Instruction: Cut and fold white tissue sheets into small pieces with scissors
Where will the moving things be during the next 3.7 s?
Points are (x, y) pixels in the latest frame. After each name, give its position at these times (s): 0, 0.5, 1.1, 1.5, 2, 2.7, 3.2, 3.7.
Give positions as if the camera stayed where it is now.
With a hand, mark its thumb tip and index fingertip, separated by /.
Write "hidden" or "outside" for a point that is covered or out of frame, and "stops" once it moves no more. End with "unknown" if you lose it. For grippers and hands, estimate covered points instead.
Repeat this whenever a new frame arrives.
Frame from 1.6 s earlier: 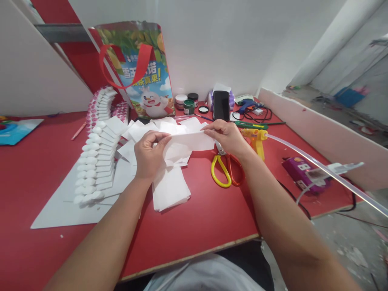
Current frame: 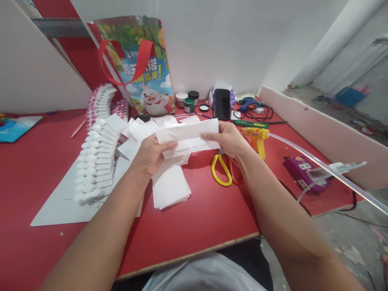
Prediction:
white tissue sheet: (189, 137) (190, 136) (195, 151) (194, 160) (191, 146) (194, 145) (193, 147) (186, 139)
left hand: (180, 142)/(173, 133) (178, 142)/(175, 137) (181, 144)/(177, 155) (197, 162)/(193, 170) (193, 163)/(196, 158) (193, 157)/(200, 154) (198, 157)/(193, 163) (192, 149)/(191, 150)
right hand: (200, 136)/(201, 126) (205, 137)/(204, 131) (211, 134)/(215, 138) (209, 143)/(210, 146) (209, 117)/(207, 126) (189, 145)/(195, 142) (213, 123)/(219, 130) (226, 162)/(228, 157)

